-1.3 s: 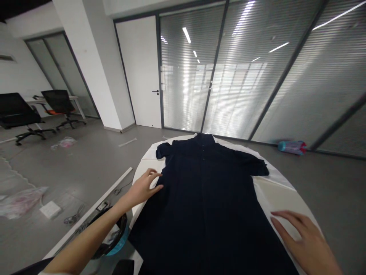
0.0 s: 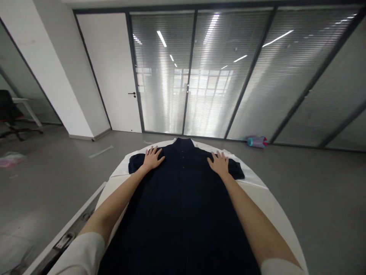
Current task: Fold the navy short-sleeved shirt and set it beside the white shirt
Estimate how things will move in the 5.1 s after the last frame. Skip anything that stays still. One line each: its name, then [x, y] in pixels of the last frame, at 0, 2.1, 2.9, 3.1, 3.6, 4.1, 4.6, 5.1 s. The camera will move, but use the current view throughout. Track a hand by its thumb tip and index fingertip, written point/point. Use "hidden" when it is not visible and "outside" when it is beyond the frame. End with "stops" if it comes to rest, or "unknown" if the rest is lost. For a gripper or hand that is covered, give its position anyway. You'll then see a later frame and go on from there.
navy short-sleeved shirt: [182, 206] [182, 206] [181, 218] [181, 216] [183, 215] [184, 215] stops
left hand: [164, 157]/[161, 150] [131, 175]/[128, 170] [113, 253]/[115, 234] [112, 266]/[115, 235] [109, 266]/[116, 239] [103, 274]/[111, 233] [109, 256]/[108, 245] [115, 250]/[117, 237]

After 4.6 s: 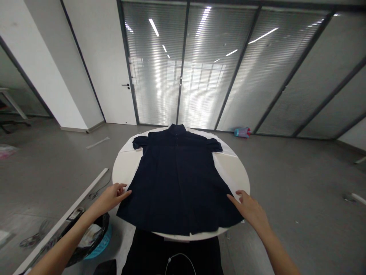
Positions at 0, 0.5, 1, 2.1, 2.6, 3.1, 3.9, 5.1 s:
left hand: [132, 189]/[128, 189] [137, 183]/[135, 181] [135, 187]/[133, 176] [160, 145]/[160, 143] [139, 140]/[133, 141] [143, 137]/[140, 136] [164, 142]/[163, 137] [169, 148]/[168, 142]
right hand: [230, 194]/[235, 194] [229, 184]/[234, 182] [233, 185]/[234, 185] [214, 148]/[214, 147] [221, 144]/[223, 149] [219, 146]/[227, 145] [190, 144]/[191, 139] [187, 150]/[189, 144]

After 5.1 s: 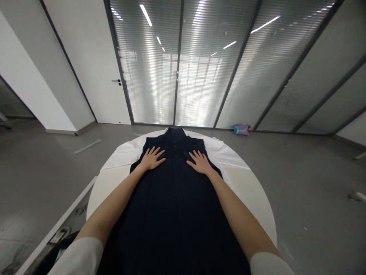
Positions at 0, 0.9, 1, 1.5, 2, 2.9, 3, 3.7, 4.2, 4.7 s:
navy short-sleeved shirt: [176, 195] [172, 187] [173, 187] [175, 191] [176, 190] [176, 189] [177, 190] [176, 203] stops
right hand: [187, 162]/[190, 153] [179, 134]/[179, 131] [180, 133]/[179, 130] [184, 148]/[179, 145] [178, 144]/[181, 146] unknown

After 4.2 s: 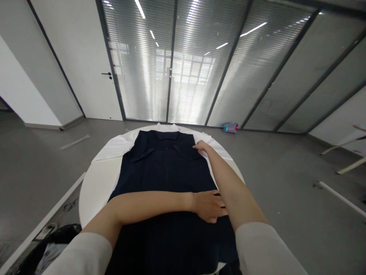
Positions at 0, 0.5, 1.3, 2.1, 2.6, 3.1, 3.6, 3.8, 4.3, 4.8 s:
navy short-sleeved shirt: [169, 187] [168, 187] [157, 185] [156, 186] [156, 184] [156, 178] [157, 186] [152, 190] stops
left hand: [218, 217]/[220, 214] [219, 222]/[228, 220] [195, 256]/[191, 252] [187, 269]/[181, 266] [193, 211]/[199, 195] [186, 238]/[204, 210] [146, 193]/[144, 193] [116, 211]/[104, 218] [105, 225]/[101, 214] [108, 228]/[101, 224]
right hand: [193, 148]/[196, 150] [192, 147]/[196, 149] [172, 142]/[171, 140] [168, 146]/[167, 144] [166, 144]/[168, 138] [165, 138]/[171, 134] [144, 138]/[143, 135] [128, 146]/[130, 145] [136, 142]/[137, 140] [135, 137]/[136, 139]

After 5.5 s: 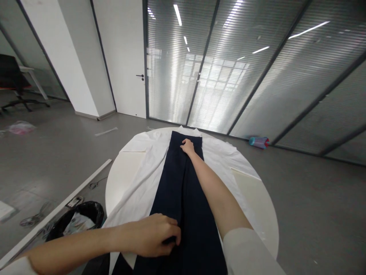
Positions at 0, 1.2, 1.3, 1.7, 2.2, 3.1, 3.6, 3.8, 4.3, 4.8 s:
navy short-sleeved shirt: [184, 191] [182, 183] [182, 182] [184, 182] [184, 195] [185, 175] [186, 173] [185, 174] [185, 174] [186, 171]
left hand: [171, 246]/[178, 250] [189, 242]/[201, 206] [189, 243]/[201, 206] [184, 237]/[199, 210] outside/[164, 261] [170, 170]/[164, 175] [169, 173]/[167, 174] [170, 175]/[169, 168] [168, 177]/[167, 166] [168, 177]/[169, 172]
right hand: [182, 146]/[182, 143] [169, 145]/[176, 139] [169, 144]/[176, 138] [174, 149]/[174, 141] outside/[211, 258] [210, 176]/[210, 183] [207, 180]/[205, 180] [206, 185]/[205, 176] stops

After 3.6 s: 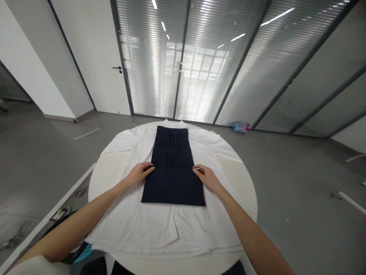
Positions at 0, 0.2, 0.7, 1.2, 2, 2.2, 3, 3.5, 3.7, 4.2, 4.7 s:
left hand: [156, 168]/[155, 169] [157, 170]/[156, 163] [155, 172]/[154, 162] [155, 172]/[156, 167] [149, 194]/[155, 185] [149, 191]/[153, 178] [147, 189]/[149, 182] [167, 192]/[173, 178] [170, 192]/[175, 175] [162, 149]/[162, 144] [166, 130]/[160, 126]
right hand: [194, 169]/[192, 169] [193, 174]/[192, 165] [194, 172]/[192, 164] [194, 171]/[191, 164] [199, 187]/[197, 173] [199, 185]/[195, 175] [198, 191]/[195, 179] [176, 190]/[177, 174] [175, 191]/[176, 174] [190, 150]/[189, 145] [182, 133]/[187, 129]

